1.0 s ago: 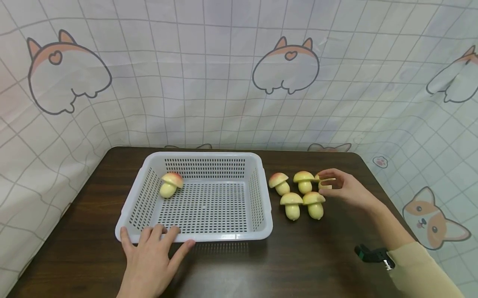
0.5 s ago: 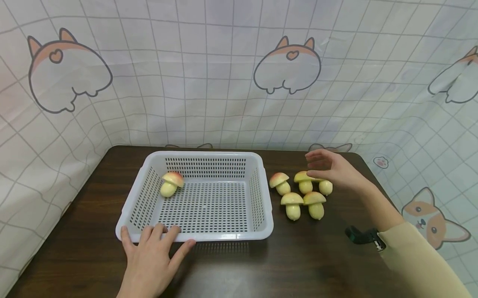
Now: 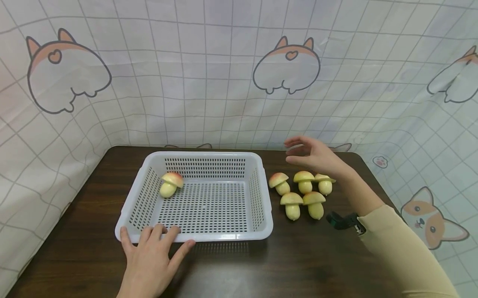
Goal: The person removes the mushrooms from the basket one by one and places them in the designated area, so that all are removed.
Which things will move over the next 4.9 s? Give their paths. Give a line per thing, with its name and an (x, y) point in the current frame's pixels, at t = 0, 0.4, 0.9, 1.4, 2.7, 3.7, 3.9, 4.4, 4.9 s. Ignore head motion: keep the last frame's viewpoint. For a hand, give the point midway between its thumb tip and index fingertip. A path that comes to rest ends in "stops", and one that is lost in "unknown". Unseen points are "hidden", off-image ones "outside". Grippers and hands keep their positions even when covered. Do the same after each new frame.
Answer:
yellow toy mushroom with reddish cap: (171, 184) (171, 184) (171, 184) (171, 184) (170, 185) (173, 193) (173, 194) (172, 189) (175, 185)
right hand: (283, 151) (259, 144) (232, 144) (205, 153) (175, 177) (169, 189) (169, 190) (168, 186) (170, 182)

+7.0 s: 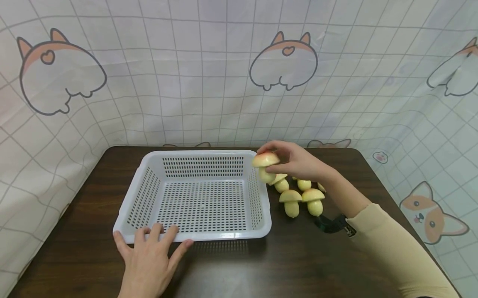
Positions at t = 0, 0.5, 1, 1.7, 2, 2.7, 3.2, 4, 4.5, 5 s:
yellow toy mushroom with reddish cap: (267, 166) (293, 173) (314, 178) (332, 188) (337, 190) (338, 199) (336, 199) (335, 199) (338, 200) (339, 200)
right hand: (260, 163) (288, 168) (308, 172) (326, 180) (330, 183) (331, 190) stops

